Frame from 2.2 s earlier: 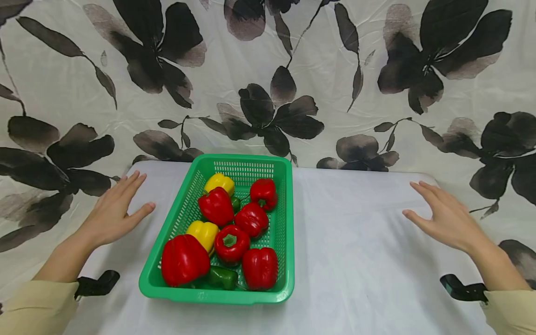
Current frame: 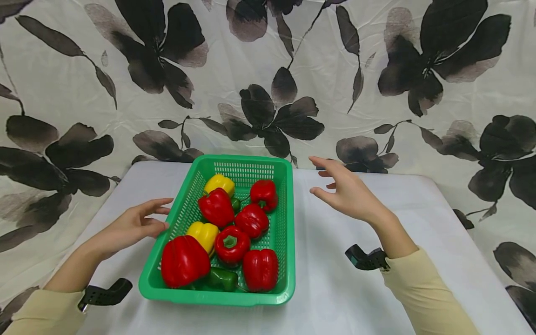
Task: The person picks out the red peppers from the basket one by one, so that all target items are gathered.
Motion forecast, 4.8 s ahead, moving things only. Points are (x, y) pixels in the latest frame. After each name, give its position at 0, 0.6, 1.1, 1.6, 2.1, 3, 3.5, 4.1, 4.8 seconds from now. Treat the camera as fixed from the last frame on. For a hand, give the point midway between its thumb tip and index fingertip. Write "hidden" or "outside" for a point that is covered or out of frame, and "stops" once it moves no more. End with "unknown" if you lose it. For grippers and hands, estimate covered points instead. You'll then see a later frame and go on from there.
right hand: (303, 175) (281, 178) (263, 184) (250, 190) (243, 196) (239, 207) (238, 211) stops

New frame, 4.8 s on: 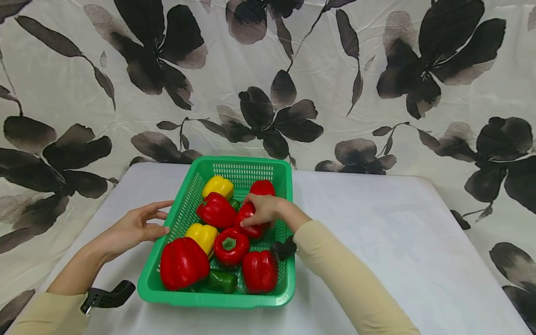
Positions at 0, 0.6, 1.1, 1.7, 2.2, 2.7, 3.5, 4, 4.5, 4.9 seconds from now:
red bell pepper: (250, 221) (251, 214) (252, 205) (254, 195) (265, 183) (282, 173) (309, 173) (315, 181) (315, 188) (316, 191)
right hand: (235, 215) (237, 209) (238, 200) (243, 187) (256, 174) (275, 163) (303, 164) (309, 172) (309, 178) (310, 181)

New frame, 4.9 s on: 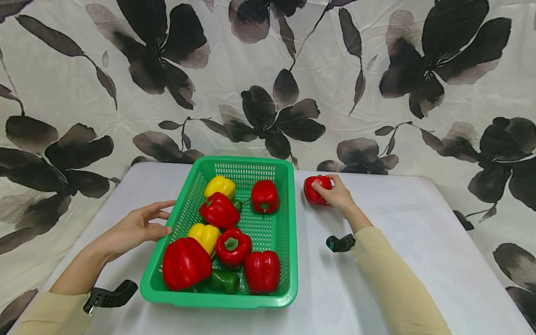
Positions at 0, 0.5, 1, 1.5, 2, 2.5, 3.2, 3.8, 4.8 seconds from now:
right hand: (312, 181) (311, 184) (310, 185) (311, 185) (311, 183) (312, 179) (309, 173) (295, 174) (259, 200)

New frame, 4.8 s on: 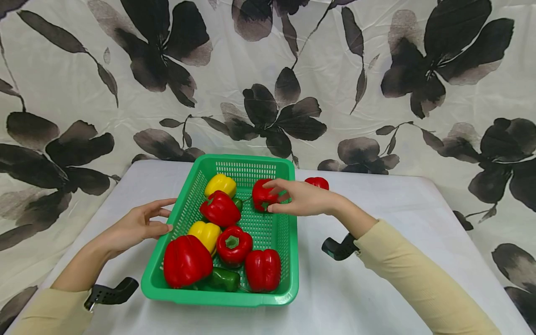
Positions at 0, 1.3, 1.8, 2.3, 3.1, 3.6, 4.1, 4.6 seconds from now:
red bell pepper: (234, 245) (234, 245) (234, 245) (233, 245) (232, 245) (232, 243) (233, 238) (235, 227)
right hand: (260, 198) (229, 229) (224, 236) (222, 242) (223, 245) (223, 242) (224, 237) (226, 224)

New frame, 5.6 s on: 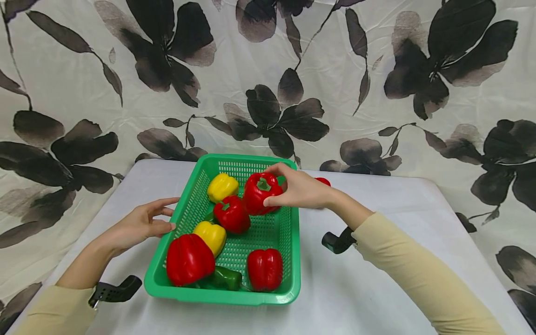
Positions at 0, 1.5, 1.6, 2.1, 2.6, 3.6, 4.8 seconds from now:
red bell pepper: (263, 194) (327, 171) (331, 171) (342, 174) (349, 179) (348, 189) (347, 195)
right hand: (258, 187) (324, 159) (327, 159) (338, 161) (345, 166) (345, 179) (344, 185)

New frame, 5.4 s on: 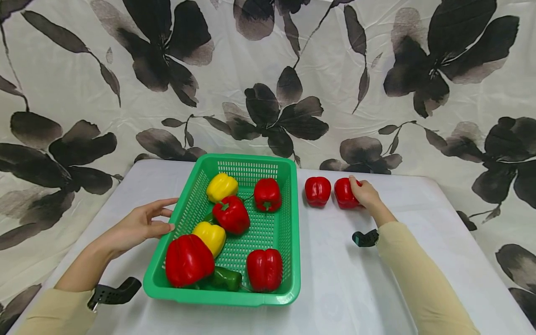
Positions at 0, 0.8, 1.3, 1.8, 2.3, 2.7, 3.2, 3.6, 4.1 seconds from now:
right hand: (347, 181) (345, 181) (347, 180) (348, 175) (343, 174) (331, 178) (313, 181) (295, 184) (270, 198)

